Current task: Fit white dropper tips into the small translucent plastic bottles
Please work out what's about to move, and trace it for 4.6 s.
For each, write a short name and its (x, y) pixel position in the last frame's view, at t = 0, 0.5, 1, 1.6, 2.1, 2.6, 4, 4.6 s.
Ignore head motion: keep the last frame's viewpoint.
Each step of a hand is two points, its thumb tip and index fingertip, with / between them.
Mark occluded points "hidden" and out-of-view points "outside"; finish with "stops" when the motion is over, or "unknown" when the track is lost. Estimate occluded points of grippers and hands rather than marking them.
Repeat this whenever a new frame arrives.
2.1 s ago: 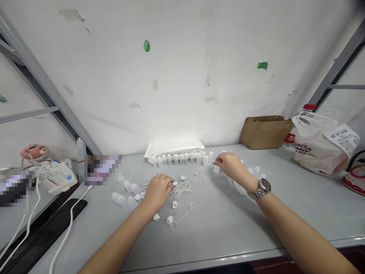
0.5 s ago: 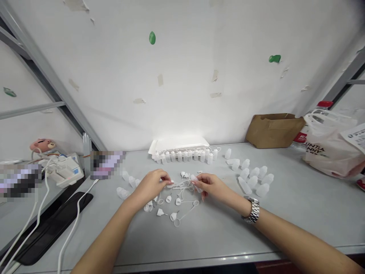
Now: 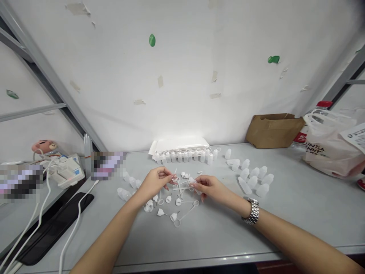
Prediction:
small translucent plastic bottle: (193, 182) (190, 183) (191, 182) (193, 182) (192, 182) (191, 182) (187, 181) (201, 209)
white plastic tether loop: (178, 180) (185, 175) (187, 169) (188, 169) (183, 174) (181, 166) (179, 166) (175, 185)
left hand: (178, 174)/(173, 178) (183, 175)/(181, 178) (185, 177)/(184, 171) (183, 172)/(187, 172) (185, 175)/(189, 174) (185, 175)/(190, 174) (180, 170)/(188, 177) (180, 196)/(193, 194)
right hand: (192, 183)/(192, 190) (188, 187)/(189, 190) (188, 186)/(191, 188) (192, 186)/(192, 184) (192, 186)/(192, 181) (190, 185)/(192, 187) (192, 182)/(190, 195) (203, 222)/(202, 217)

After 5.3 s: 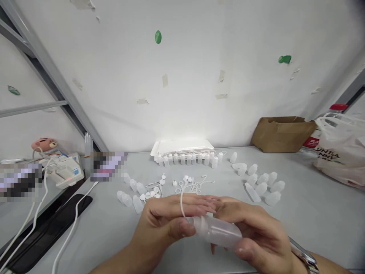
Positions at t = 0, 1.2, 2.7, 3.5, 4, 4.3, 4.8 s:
small translucent plastic bottle: (220, 231) (207, 199) (200, 181) (200, 184) (195, 184) stops
white plastic tether loop: (182, 199) (196, 169) (188, 178) (187, 173) (182, 169) stops
left hand: (192, 222)/(205, 213) (200, 184)/(208, 181) (202, 184)/(201, 171) (194, 175)/(197, 167) (190, 172)/(194, 174) (186, 170)/(189, 171) (188, 172)/(192, 172)
right hand: (239, 248)/(214, 232) (210, 210)/(209, 204) (203, 189)/(203, 185) (201, 190)/(200, 186) (204, 184)/(195, 188) (194, 215)/(186, 194) (198, 193)/(198, 182)

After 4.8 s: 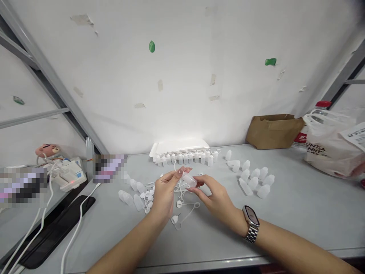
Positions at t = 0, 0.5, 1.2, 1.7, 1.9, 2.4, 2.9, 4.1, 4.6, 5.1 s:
small translucent plastic bottle: (189, 180) (191, 180) (193, 184) (192, 181) (195, 180) (193, 181) (195, 179) (194, 181) (196, 168) (198, 168)
white plastic tether loop: (175, 167) (177, 170) (177, 168) (180, 165) (177, 167) (178, 168) (182, 171) (179, 170) (184, 161) (185, 160)
left hand: (182, 170)/(187, 170) (185, 172)/(192, 176) (189, 175)/(193, 177) (187, 172)/(195, 172) (187, 172)/(190, 171) (189, 174)/(195, 176) (186, 170)/(193, 172) (183, 168)/(193, 168) (185, 177)/(186, 173) (183, 209)/(181, 201)
right hand: (192, 188)/(193, 179) (193, 184)/(192, 189) (196, 193)/(193, 184) (195, 182)/(196, 193) (194, 186)/(192, 182) (199, 179)/(199, 194) (200, 173)/(196, 193) (199, 180)/(196, 191) (201, 173)/(198, 179) (204, 169)/(202, 179)

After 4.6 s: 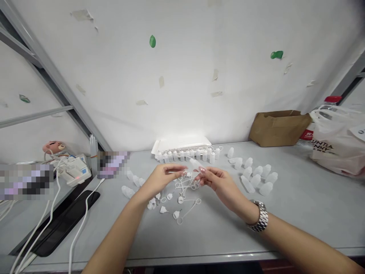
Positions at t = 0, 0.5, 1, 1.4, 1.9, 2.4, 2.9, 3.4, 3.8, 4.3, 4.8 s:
small translucent plastic bottle: (197, 165) (199, 165) (200, 172) (202, 185) (206, 201) (197, 178) stops
white plastic tether loop: (185, 158) (187, 157) (181, 162) (176, 170) (170, 185) (177, 172) (179, 173) (180, 170) (182, 171) (188, 179) (185, 180)
white dropper tip: (181, 199) (181, 197) (186, 181) (185, 176) (186, 176) (185, 174) (187, 174) (187, 172) (186, 170) (189, 173) (187, 171)
left hand: (186, 173)/(188, 170) (185, 205)/(183, 198) (188, 185)/(183, 185) (185, 173)/(188, 173) (187, 175)/(189, 175) (189, 178)/(190, 173) (190, 176)/(188, 171) (187, 172)/(187, 171) (186, 171)/(187, 168) (191, 174)/(192, 171) (188, 170)/(188, 169)
right hand: (202, 170)/(199, 176) (205, 166)/(203, 176) (202, 179)/(201, 175) (206, 198)/(204, 184) (209, 214)/(201, 197) (202, 186)/(198, 179) (204, 186)/(197, 178) (202, 188)/(197, 180) (202, 172)/(199, 191) (202, 170)/(201, 188) (202, 173)/(195, 188)

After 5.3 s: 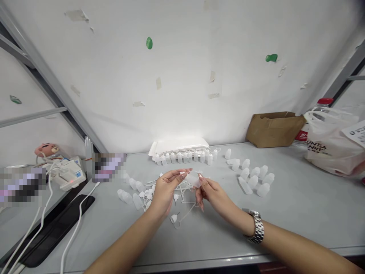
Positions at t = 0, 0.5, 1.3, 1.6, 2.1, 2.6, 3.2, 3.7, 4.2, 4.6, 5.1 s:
small translucent plastic bottle: (194, 180) (194, 180) (193, 182) (203, 169) (200, 172) (206, 178) (204, 184) (204, 185) stops
white plastic tether loop: (184, 183) (184, 182) (184, 182) (191, 162) (186, 164) (191, 181) (191, 185) stops
white dropper tip: (185, 174) (186, 174) (187, 174) (195, 162) (191, 167) (195, 179) (195, 185) stops
left hand: (186, 173)/(187, 171) (186, 174)/(188, 173) (187, 173)/(190, 172) (187, 173)/(195, 178) (190, 177)/(194, 181) (190, 180)/(189, 187) (192, 181)/(191, 189) (193, 181)/(192, 190) (192, 181)/(190, 189) (191, 179)/(190, 186) (191, 177)/(188, 193)
right hand: (199, 175)/(196, 190) (198, 175)/(196, 194) (196, 179)/(198, 192) (202, 170)/(201, 172) (200, 174)/(199, 174) (211, 179)/(204, 175) (212, 185)/(204, 181) (210, 186)/(202, 183) stops

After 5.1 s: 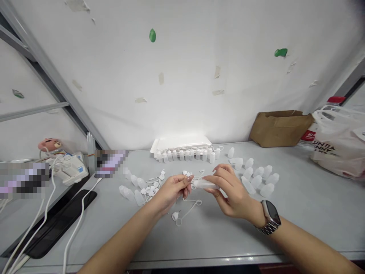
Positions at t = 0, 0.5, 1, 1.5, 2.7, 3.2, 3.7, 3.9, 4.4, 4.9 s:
small translucent plastic bottle: (205, 184) (202, 181) (221, 150) (194, 158) stops
white plastic tether loop: (192, 185) (192, 184) (220, 141) hidden hidden hidden hidden hidden hidden hidden
white dropper tip: (196, 183) (194, 181) (221, 145) (194, 153) hidden hidden hidden (195, 153) stops
small translucent plastic bottle: (231, 152) (231, 152) (231, 152) (231, 152) (231, 152) (231, 152) (231, 152) (231, 153) (231, 154) (240, 146)
left hand: (193, 175)/(190, 191) (194, 175)/(190, 190) (185, 169)/(186, 179) (178, 169)/(178, 176) (179, 171)/(179, 177) (179, 171)/(179, 177) (179, 172)/(180, 177) (180, 174)/(180, 177) (186, 178)/(187, 173) (176, 172)/(179, 172)
right hand: (212, 187)/(203, 182) (206, 183)/(200, 179) (217, 155)/(221, 159) (192, 161)/(196, 161) (195, 159)/(199, 159) (194, 159)/(200, 161) (194, 160)/(200, 163) (206, 153)/(212, 156) (235, 150)/(236, 145) (235, 142)/(236, 147)

